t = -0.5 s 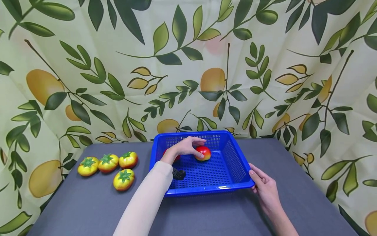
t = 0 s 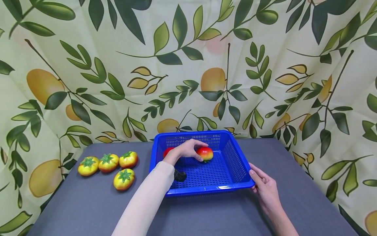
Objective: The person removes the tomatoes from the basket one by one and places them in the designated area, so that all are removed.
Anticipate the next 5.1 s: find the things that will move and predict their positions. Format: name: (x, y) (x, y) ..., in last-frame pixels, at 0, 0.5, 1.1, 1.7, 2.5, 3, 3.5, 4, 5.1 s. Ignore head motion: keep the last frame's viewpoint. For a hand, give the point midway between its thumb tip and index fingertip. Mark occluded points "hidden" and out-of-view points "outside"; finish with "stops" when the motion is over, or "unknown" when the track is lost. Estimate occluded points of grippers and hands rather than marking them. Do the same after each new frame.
red and yellow tomato: (204, 154) (205, 153) (206, 154) (209, 151) (201, 147) (193, 144) (187, 146) (175, 152) (141, 160)
left hand: (208, 154) (208, 154) (209, 154) (211, 151) (204, 147) (195, 144) (190, 146) (176, 151) (142, 158)

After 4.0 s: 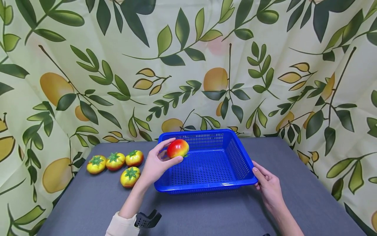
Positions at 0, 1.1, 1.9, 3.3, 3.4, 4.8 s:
red and yellow tomato: (178, 149) (146, 157) (100, 171) (105, 183) (105, 183) (109, 179)
left hand: (180, 149) (147, 156) (96, 172) (106, 181) stops

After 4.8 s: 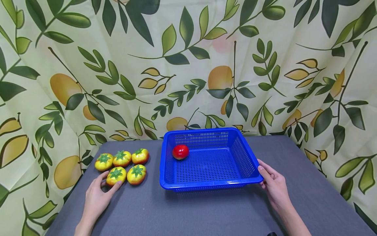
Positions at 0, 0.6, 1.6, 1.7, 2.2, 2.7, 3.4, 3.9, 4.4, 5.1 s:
red and yellow tomato: (180, 152) (180, 152) (180, 152) (180, 152) (180, 152) (180, 152) (180, 152) (186, 151) (185, 151) (189, 159)
left hand: (114, 179) (110, 177) (173, 151) (177, 152) (192, 153) (193, 155) (192, 152) (192, 154) (189, 150) (192, 159)

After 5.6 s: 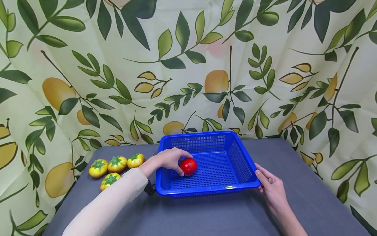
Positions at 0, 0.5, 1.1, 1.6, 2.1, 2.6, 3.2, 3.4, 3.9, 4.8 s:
red and yellow tomato: (188, 167) (188, 168) (188, 168) (187, 163) (187, 160) (186, 157) (176, 151) (172, 152) (169, 154) (125, 167)
left hand: (190, 168) (191, 168) (190, 169) (192, 166) (192, 161) (191, 158) (182, 151) (178, 151) (173, 154) (129, 163)

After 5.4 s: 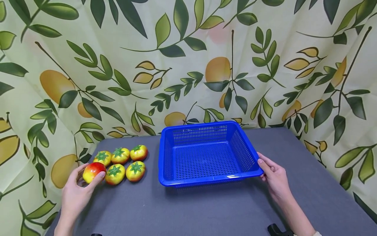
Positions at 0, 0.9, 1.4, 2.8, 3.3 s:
red and yellow tomato: (94, 173) (88, 184) (90, 183) (95, 179) (95, 180)
left hand: (95, 170) (91, 182) (93, 182) (93, 182) (86, 182)

